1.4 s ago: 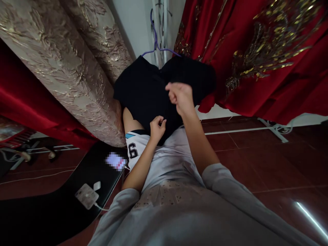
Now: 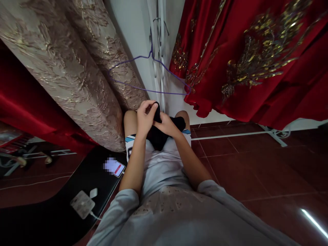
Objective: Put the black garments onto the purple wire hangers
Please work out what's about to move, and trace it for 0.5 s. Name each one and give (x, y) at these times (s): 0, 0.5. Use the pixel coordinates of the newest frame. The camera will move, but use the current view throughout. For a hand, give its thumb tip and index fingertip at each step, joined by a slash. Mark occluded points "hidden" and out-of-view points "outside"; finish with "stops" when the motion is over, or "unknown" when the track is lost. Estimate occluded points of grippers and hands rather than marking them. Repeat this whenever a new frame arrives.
black garment: (162, 133) (163, 122)
left hand: (154, 104)/(153, 104) (155, 134)/(153, 134)
right hand: (154, 121)/(152, 114) (158, 90)/(160, 95)

